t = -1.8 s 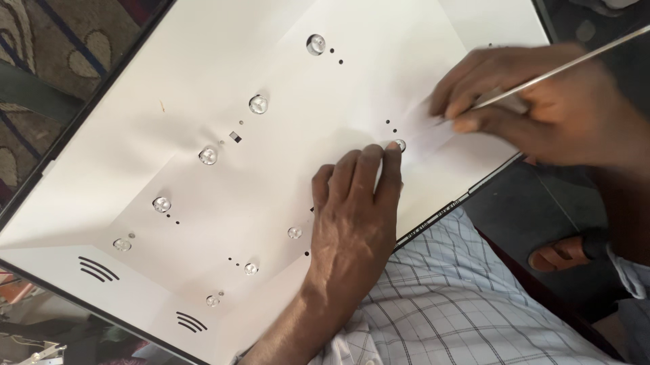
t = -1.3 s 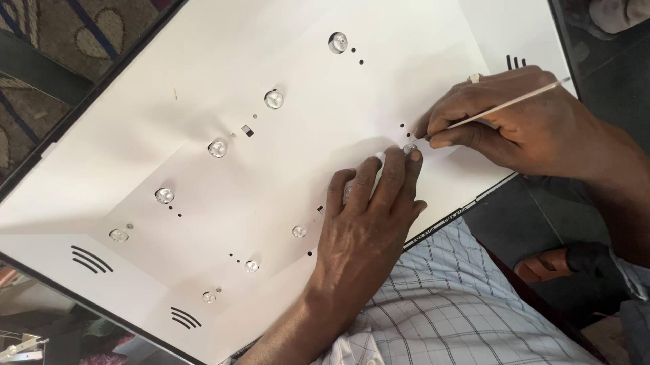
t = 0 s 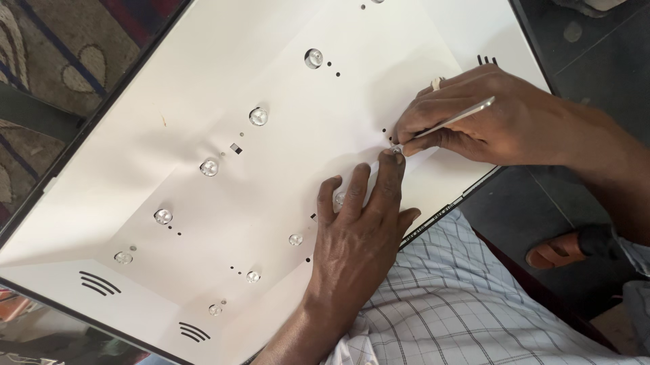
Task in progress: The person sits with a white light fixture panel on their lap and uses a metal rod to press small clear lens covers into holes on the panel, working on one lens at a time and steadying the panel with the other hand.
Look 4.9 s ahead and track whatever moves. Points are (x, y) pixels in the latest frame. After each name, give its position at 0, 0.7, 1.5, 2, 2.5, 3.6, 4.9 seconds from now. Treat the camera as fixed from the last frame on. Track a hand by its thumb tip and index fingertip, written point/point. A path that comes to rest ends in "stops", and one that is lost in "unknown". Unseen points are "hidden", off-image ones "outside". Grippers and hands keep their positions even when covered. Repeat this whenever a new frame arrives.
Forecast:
slim metal tweezers: (447, 123) (447, 125) (469, 131) (474, 133) (478, 156) (484, 159) (483, 165)
right hand: (421, 157)/(402, 139) (420, 157)/(398, 136) (416, 157)/(410, 135) (418, 154)/(416, 137) (425, 162)/(425, 149) stops

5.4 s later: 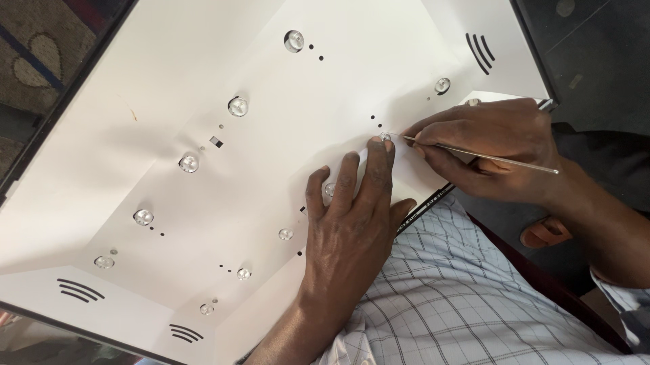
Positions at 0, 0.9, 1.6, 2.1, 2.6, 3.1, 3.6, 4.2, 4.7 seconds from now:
slim metal tweezers: (475, 154) (472, 160) (470, 164) (465, 174) (459, 183) (455, 193) (459, 188) (453, 191) (465, 155)
left hand: (409, 204)/(385, 149) (407, 208)/(383, 151) (407, 208)/(384, 153) (406, 208)/(382, 154) (407, 208)/(382, 156) (405, 211)/(383, 159) (404, 214)/(379, 160) (401, 211)/(376, 160) (396, 207)/(380, 155)
right hand: (421, 155)/(420, 141) (414, 153)/(416, 139) (415, 154)/(418, 144) (409, 156)/(414, 147) (406, 159)/(414, 153) (404, 166)/(410, 159) (406, 162)/(413, 156) (401, 168)/(409, 157) (420, 142)/(411, 118)

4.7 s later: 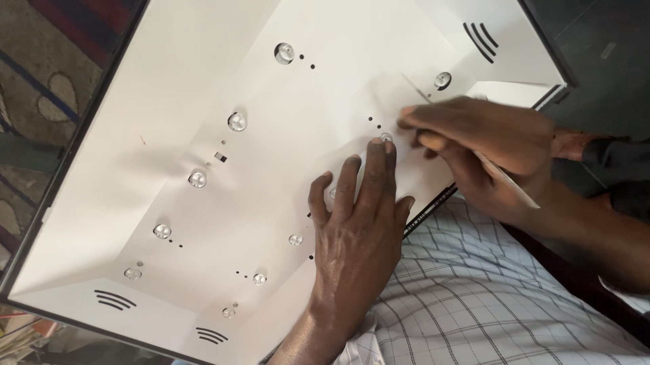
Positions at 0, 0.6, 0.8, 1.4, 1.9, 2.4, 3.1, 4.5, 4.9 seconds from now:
slim metal tweezers: (471, 147) (441, 149) (445, 154) (559, 200) (428, 130) (422, 133) (474, 124) (471, 70) (476, 62)
left hand: (407, 202)/(386, 151) (399, 197)/(395, 172) (390, 202)/(391, 175) (379, 205)/(388, 158) (381, 197)/(384, 176) (379, 197)/(381, 176) (383, 197)/(386, 160) (414, 199)/(405, 164) (422, 194)/(409, 166)
right hand: (425, 136)/(413, 114) (410, 151)/(408, 138) (405, 149)/(411, 148) (470, 224)/(463, 213) (391, 139)/(392, 125) (394, 139)/(392, 125) (422, 123)/(405, 87) (422, 124)/(414, 112) (424, 105)/(417, 97)

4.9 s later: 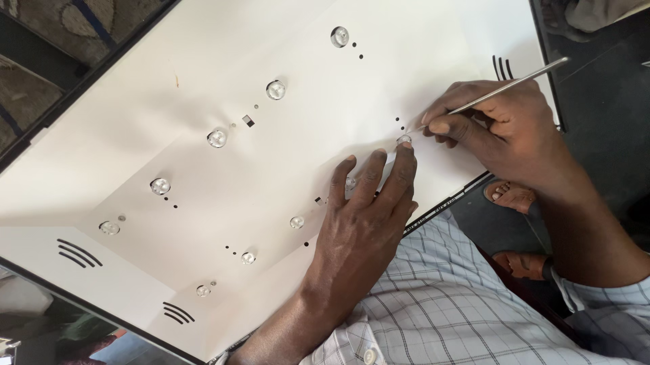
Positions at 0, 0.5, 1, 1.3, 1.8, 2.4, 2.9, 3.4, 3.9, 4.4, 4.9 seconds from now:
slim metal tweezers: (485, 97) (483, 102) (479, 108) (476, 108) (479, 104) (487, 137) (483, 143) (482, 143) (485, 144) (486, 143) (482, 149)
left hand: (412, 207)/(405, 179) (411, 209)/(401, 187) (411, 208)/(403, 186) (410, 209)/(401, 187) (409, 209)/(403, 185) (408, 212)/(404, 190) (402, 213)/(397, 191) (400, 212)/(395, 190) (401, 213)/(394, 186) stops
right hand: (433, 125)/(426, 117) (432, 127)/(425, 121) (428, 131)/(420, 126) (425, 129)/(420, 126) (427, 129)/(421, 123) (427, 146)/(428, 127) (423, 148)/(425, 131) stops

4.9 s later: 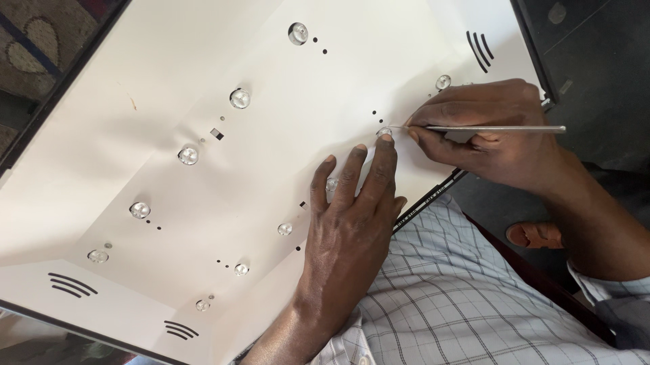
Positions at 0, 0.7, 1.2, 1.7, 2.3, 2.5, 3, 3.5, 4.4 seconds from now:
slim metal tweezers: (477, 129) (480, 139) (477, 139) (475, 143) (474, 149) (473, 152) (475, 154) (469, 166) (461, 174)
left hand: (400, 205)/(390, 174) (397, 206)/(391, 181) (397, 207)/(390, 190) (398, 205)/(389, 178) (399, 205)/(389, 175) (400, 204)/(390, 171) (401, 207)/(391, 177) (399, 209)/(390, 179) (397, 212)/(384, 169)
right hand: (414, 138)/(413, 121) (413, 140)/(417, 128) (407, 139)/(414, 128) (406, 138)/(412, 129) (404, 138)/(414, 132) (406, 137)/(414, 133) (409, 139)/(416, 136) (408, 144)/(416, 144) (408, 148)/(417, 149)

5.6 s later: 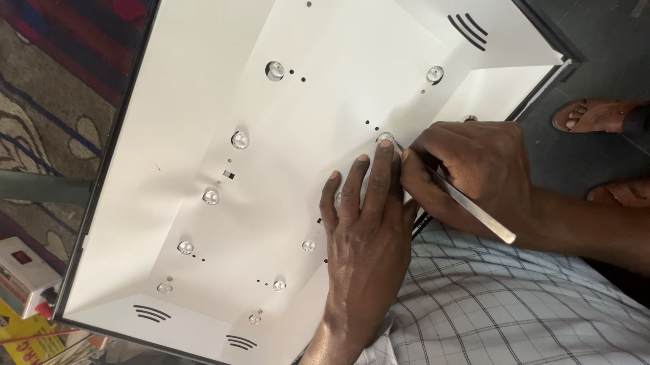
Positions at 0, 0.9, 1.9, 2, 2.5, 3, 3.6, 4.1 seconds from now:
slim metal tweezers: (452, 192) (473, 166) (446, 167) (445, 163) (435, 155) (443, 143) (460, 93) outside
left hand: (416, 206)/(397, 168) (411, 202)/(385, 158) (358, 170)/(370, 152) (363, 156)/(367, 154) (371, 165)/(365, 121) (410, 184)/(384, 131) (375, 161)/(318, 89) (357, 121)/(301, 65)
right hand: (404, 155)/(419, 159) (414, 141)/(418, 135) (401, 141)/(395, 124) (401, 141)/(395, 123) (401, 149)/(389, 121) (410, 142)/(394, 111) (415, 93)/(378, 52) outside

